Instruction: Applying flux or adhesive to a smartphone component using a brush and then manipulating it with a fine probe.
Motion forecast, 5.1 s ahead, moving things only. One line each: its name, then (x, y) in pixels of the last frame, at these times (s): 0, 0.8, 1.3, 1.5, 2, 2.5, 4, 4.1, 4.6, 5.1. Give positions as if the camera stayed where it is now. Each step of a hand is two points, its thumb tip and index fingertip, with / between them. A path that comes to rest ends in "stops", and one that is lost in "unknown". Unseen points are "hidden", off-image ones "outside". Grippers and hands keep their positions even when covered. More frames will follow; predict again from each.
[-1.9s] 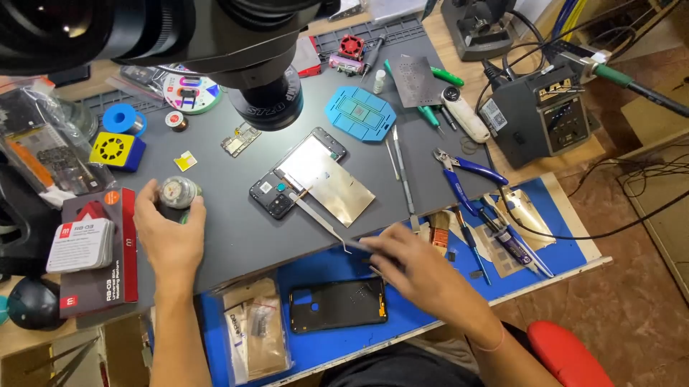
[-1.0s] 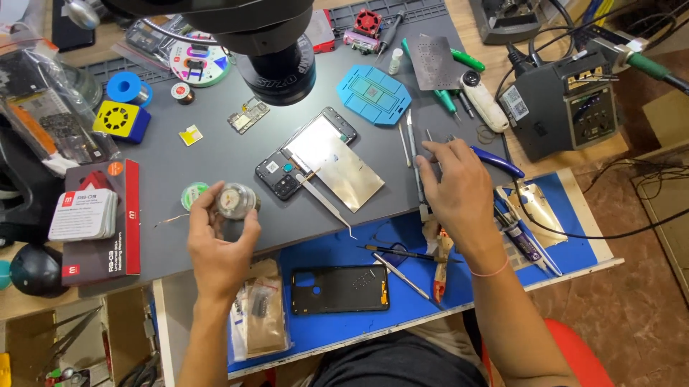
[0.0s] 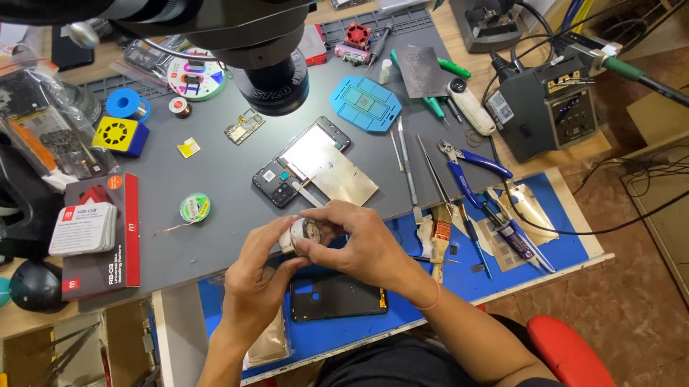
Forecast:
small paste jar: (294, 238) (259, 267) (240, 242) (229, 222) (243, 221) (247, 220) (249, 230) (248, 230) (248, 230) (237, 218)
clear round jar lid: (307, 233) (281, 264) (345, 186) (389, 161) stops
double-ended metal spatula: (407, 164) (407, 164) (407, 164) (407, 164) (405, 151) (420, 182) (316, 257) (316, 257) (315, 254) (375, 204)
left hand: (302, 258)/(292, 221) (246, 287)/(255, 253) (208, 237)/(249, 227) (203, 228)/(234, 207) (268, 237)/(229, 204) (266, 233)/(237, 205) (274, 232)/(234, 219) (276, 232)/(234, 219) (274, 232)/(232, 220) (254, 226)/(213, 205)
right hand: (300, 244)/(299, 218) (262, 274)/(280, 265) (328, 201)/(339, 166) (380, 173)/(390, 142) (414, 175)/(416, 164) (439, 184)/(417, 167) (288, 248)/(290, 241) (287, 248)/(289, 241) (287, 248)/(288, 241) (354, 199)/(359, 190)

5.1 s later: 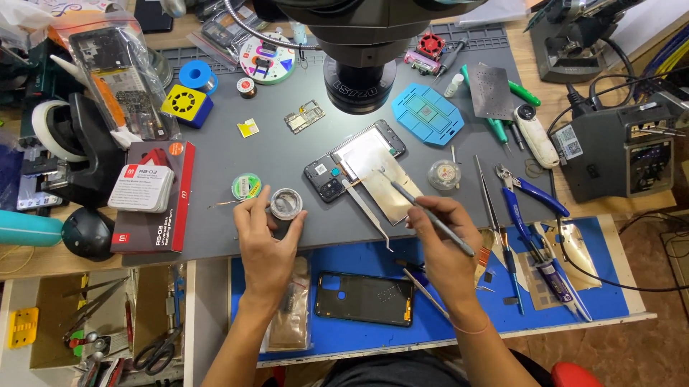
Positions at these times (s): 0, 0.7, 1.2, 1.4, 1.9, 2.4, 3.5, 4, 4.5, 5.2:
double-ended metal spatula: (433, 218) (402, 253) (311, 180) (310, 174) (311, 159) (308, 159) (313, 162) (311, 164) stops
long steel tweezers: (486, 196) (486, 196) (486, 196) (486, 196) (486, 196) (486, 196) (483, 180) (513, 180) (475, 182) (479, 197)
left hand: (300, 215)/(267, 188) (386, 283)/(384, 238) (330, 183)/(327, 177) (332, 181)/(324, 173) (335, 171)/(328, 163) (336, 172)/(326, 163) (338, 172)/(328, 166) stops
right hand: (411, 209)/(416, 201) (385, 272)/(391, 278) (442, 219)/(434, 216) (444, 212)/(438, 208) (466, 192)/(464, 187) (453, 193)/(451, 187) (489, 199)/(493, 192) (508, 187)/(496, 183) (474, 195)/(482, 193) (481, 129)/(501, 98)

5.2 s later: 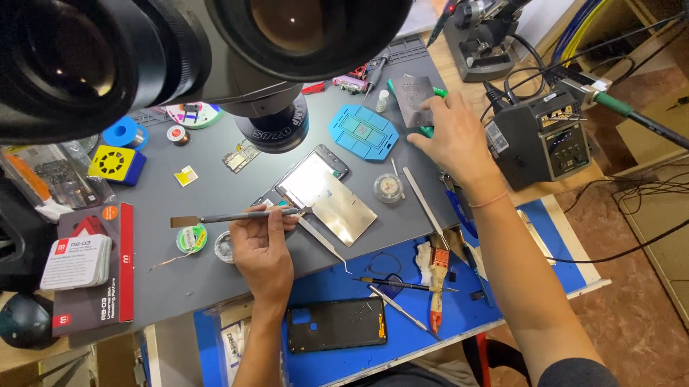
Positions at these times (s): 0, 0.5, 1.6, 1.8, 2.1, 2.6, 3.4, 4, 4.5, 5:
thin metal stencil sheets: (415, 100) (439, 72) (418, 59) (407, 70) stops
green-grip curved probe: hidden hidden hidden hidden (439, 100) (437, 102) (417, 181) (379, 207) (370, 215) (360, 222)
right hand: (415, 138)/(426, 107) (458, 89)/(463, 87) (436, 65)/(434, 72) (436, 85)/(443, 82) (437, 104)/(444, 100) (437, 107)/(443, 107) (410, 189)/(403, 169) (359, 211)/(362, 195) (348, 213)/(354, 205) (340, 219)/(342, 208)

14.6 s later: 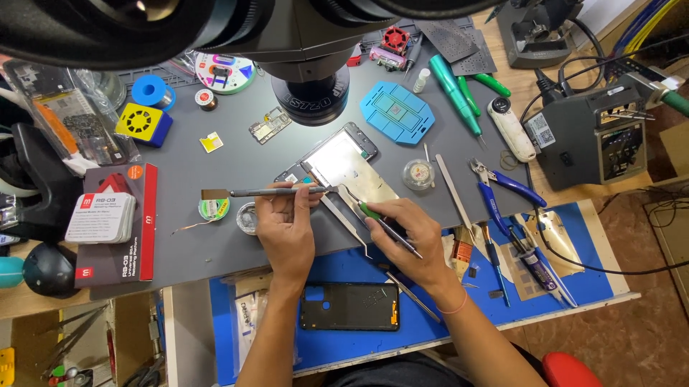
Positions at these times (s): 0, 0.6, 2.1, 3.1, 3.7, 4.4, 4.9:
double-ended metal spatula: (269, 191) (269, 191) (157, 203) (166, 208) (184, 211) (195, 213) (162, 218)
left hand: (302, 189)/(291, 183) (302, 190)/(292, 184) (196, 212)/(183, 184) (217, 205)/(199, 201) (234, 209)/(214, 207) (235, 209)/(216, 207) (205, 207)/(196, 200)

